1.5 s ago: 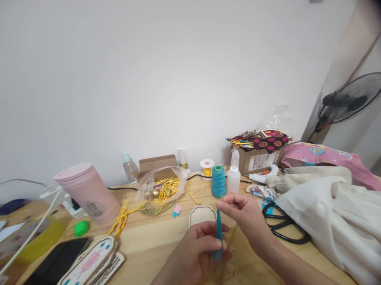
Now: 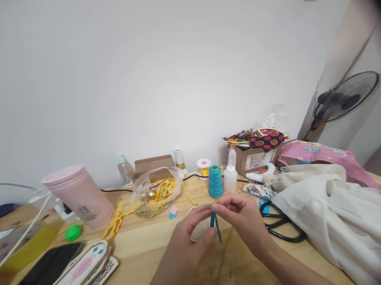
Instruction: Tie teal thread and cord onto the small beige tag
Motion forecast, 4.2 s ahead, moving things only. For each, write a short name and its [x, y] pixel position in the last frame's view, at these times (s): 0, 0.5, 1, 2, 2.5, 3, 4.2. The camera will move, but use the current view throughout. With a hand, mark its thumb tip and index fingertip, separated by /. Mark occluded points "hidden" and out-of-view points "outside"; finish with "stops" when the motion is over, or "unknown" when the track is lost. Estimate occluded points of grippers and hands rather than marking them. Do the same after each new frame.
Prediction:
teal thread tassel: [214, 223] [218, 229] [222, 216] [217, 232] [216, 233] [221, 221] [210, 236]
left hand: [212, 224]/[216, 208] [223, 233]/[233, 250] [223, 271]/[234, 279] [216, 233]/[228, 242] [213, 250]/[219, 252] [207, 228]/[213, 225] [210, 217]/[219, 226]
right hand: [212, 205]/[217, 212] [214, 201]/[221, 210] [223, 191]/[231, 204] [215, 201]/[224, 211] [214, 205]/[221, 214] [222, 194]/[231, 205] [208, 212]/[213, 221]

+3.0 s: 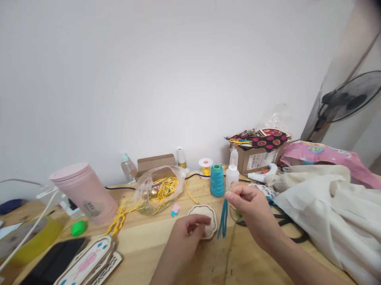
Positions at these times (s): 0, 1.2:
teal thread tassel: [223, 219] [213, 233]
left hand: [209, 226]/[215, 223] [212, 215]/[221, 224]
right hand: [224, 192]/[233, 204] [210, 210]/[215, 219]

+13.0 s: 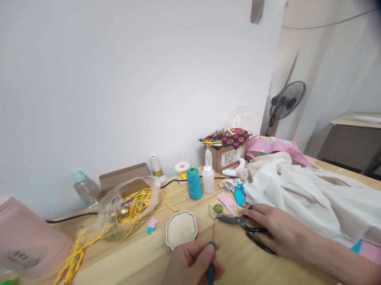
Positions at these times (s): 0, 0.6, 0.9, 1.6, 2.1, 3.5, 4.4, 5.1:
teal thread tassel: hidden [155, 250] [145, 270] hidden hidden [160, 247] [140, 256] [117, 261]
thin olive-green cord: hidden [194, 246] [187, 239] [183, 232] [180, 227] [186, 220] [188, 225] [187, 232]
right hand: [258, 231]/[240, 218] [192, 249]/[199, 278] [192, 233]/[200, 250] [179, 229]/[179, 245] [194, 241]/[195, 244] [194, 222]/[192, 221] [194, 225]/[191, 226] [191, 231]/[187, 228]

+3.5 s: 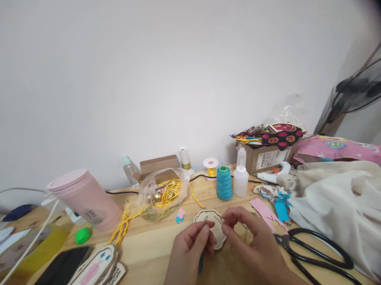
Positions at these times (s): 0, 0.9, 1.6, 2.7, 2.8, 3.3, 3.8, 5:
teal thread tassel: [202, 258] [175, 251] [156, 250] stops
small beige tag: [210, 227] [210, 227] [210, 228] [199, 214] [200, 214] [202, 213] [202, 214] [205, 215]
thin olive-green cord: [217, 220] [219, 226] [218, 234] [220, 229] [221, 229] [222, 230] stops
left hand: [214, 226]/[216, 226] [192, 236]/[191, 248] [203, 249]/[210, 218] [197, 220]/[197, 214] [198, 221]/[198, 215] [200, 221]/[201, 215] [200, 221]/[202, 216] [204, 223]/[205, 218]
right hand: [226, 226]/[224, 224] [225, 228]/[222, 228] [223, 234]/[218, 229] [224, 225]/[218, 225] stops

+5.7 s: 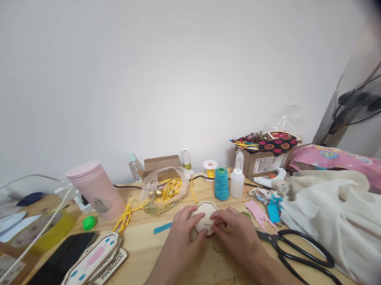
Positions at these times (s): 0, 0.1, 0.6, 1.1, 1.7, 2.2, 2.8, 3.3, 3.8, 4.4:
small beige tag: [206, 217] [206, 217] [208, 214] [207, 219] [207, 212] [196, 203] [206, 208] [208, 210] [207, 211] [182, 203]
thin olive-green cord: [212, 226] [212, 227] [208, 228] [216, 214] [233, 203] [219, 218] [217, 221] [214, 218] [214, 219] [209, 214]
left hand: [205, 229]/[206, 216] [204, 229]/[210, 218] [205, 227]/[212, 231] [209, 234]/[206, 207] [203, 226]/[187, 197] [193, 211]/[179, 192] [202, 218]/[193, 197] [206, 221]/[199, 203] [207, 220]/[202, 207] [184, 210]/[176, 199]
right hand: [218, 225]/[210, 220] [218, 226]/[210, 222] [212, 227]/[207, 230] [221, 212]/[218, 218] [236, 201]/[233, 201] [228, 217]/[224, 222] [226, 220]/[222, 225] [219, 217]/[216, 215] [222, 216]/[215, 218] [223, 215]/[222, 225]

